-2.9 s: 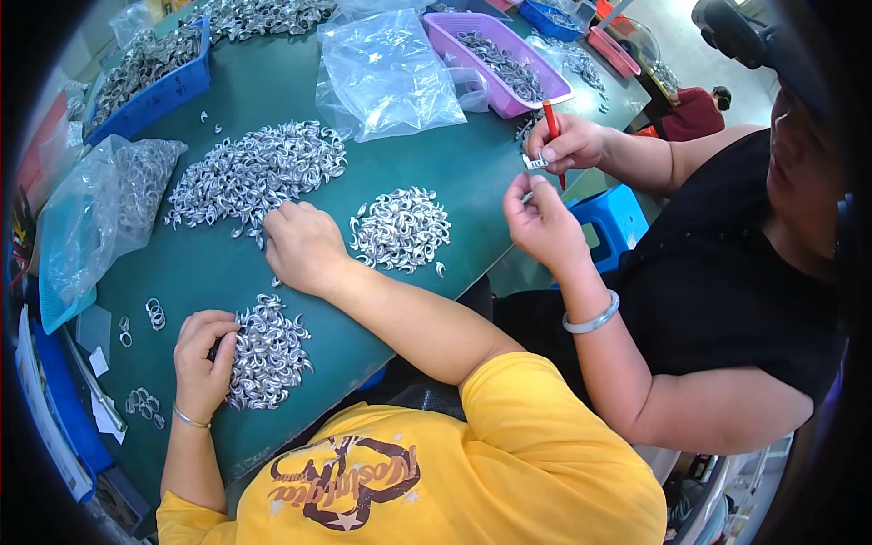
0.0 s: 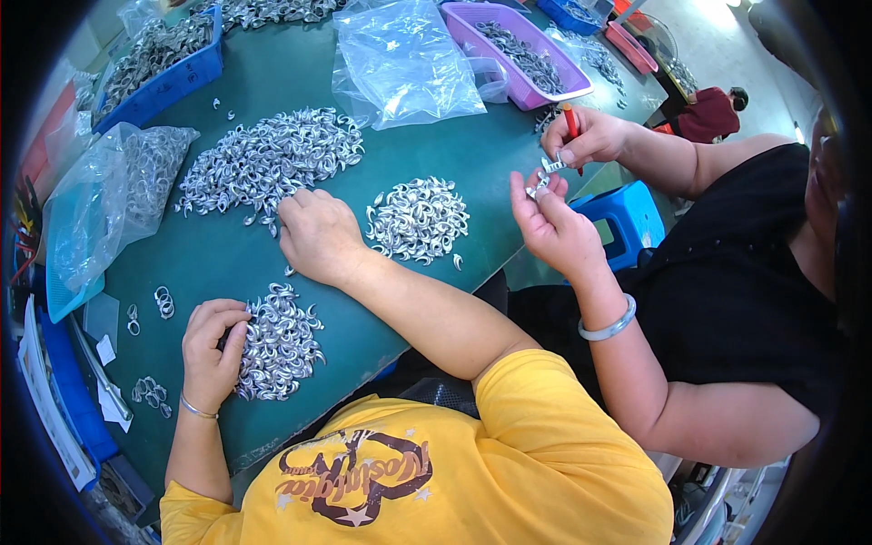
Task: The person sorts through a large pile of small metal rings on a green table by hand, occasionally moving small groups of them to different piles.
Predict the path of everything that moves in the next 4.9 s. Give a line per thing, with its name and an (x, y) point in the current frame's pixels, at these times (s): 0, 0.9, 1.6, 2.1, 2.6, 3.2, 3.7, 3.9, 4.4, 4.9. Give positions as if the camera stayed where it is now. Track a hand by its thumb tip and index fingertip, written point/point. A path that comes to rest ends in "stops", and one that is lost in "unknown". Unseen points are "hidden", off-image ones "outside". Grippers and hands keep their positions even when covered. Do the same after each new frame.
small curved silver ring piece: (289, 271) (289, 271) (289, 271) (289, 271) (289, 271) (289, 271) (289, 271) (289, 271) (293, 267) (324, 281)
right hand: (286, 228)/(289, 220) (301, 239)/(301, 225) (547, 177)/(555, 179) (315, 281)/(292, 254) (280, 241)/(265, 228) (282, 239)/(276, 235) (292, 234)/(282, 231) (303, 235)/(283, 229) (315, 257)/(305, 254) (337, 274)/(332, 267)

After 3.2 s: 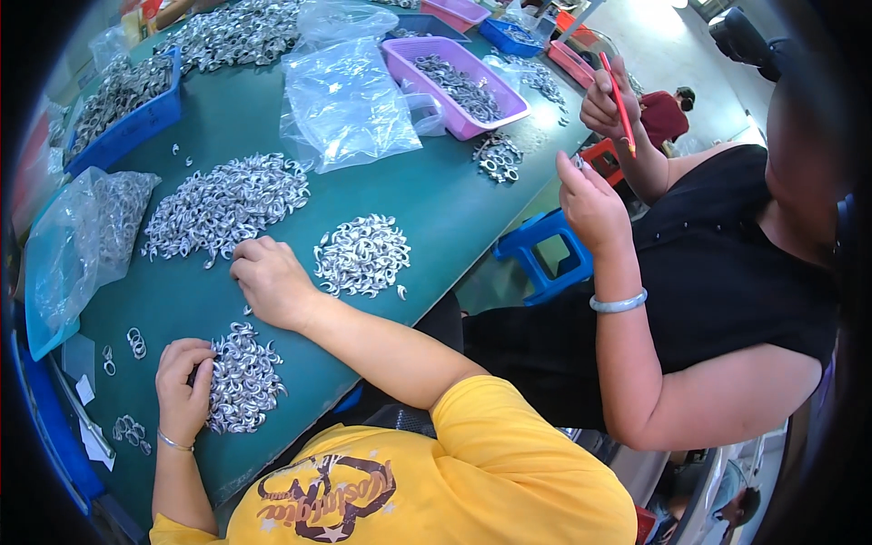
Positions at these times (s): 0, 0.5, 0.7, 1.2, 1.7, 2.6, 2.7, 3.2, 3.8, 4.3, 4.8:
small curved silver ring piece: (247, 309) (247, 309) (247, 309) (252, 307) (282, 318) (313, 326) (310, 325) (312, 325) hidden hidden hidden
small curved silver ring piece: hidden hidden hidden hidden (279, 274) (279, 274) (279, 274) (279, 274) (300, 285) hidden hidden
small curved silver ring piece: hidden hidden hidden hidden (286, 258) (286, 258) (286, 258) (286, 258) (286, 258) (286, 258) (288, 277)
left hand: (206, 362)/(208, 358) (208, 362)/(207, 357) (220, 357)/(218, 350) (226, 351)/(226, 346) stops
right hand: (242, 280)/(236, 276) (252, 275)/(242, 272) (261, 275)/(243, 270) (273, 296)/(264, 293) (294, 311)/(289, 304) (325, 316)/(321, 312) (319, 329)/(314, 321) (316, 337)/(316, 329) (311, 269)/(307, 262) (372, 233)/(371, 228) (309, 276)/(301, 275)

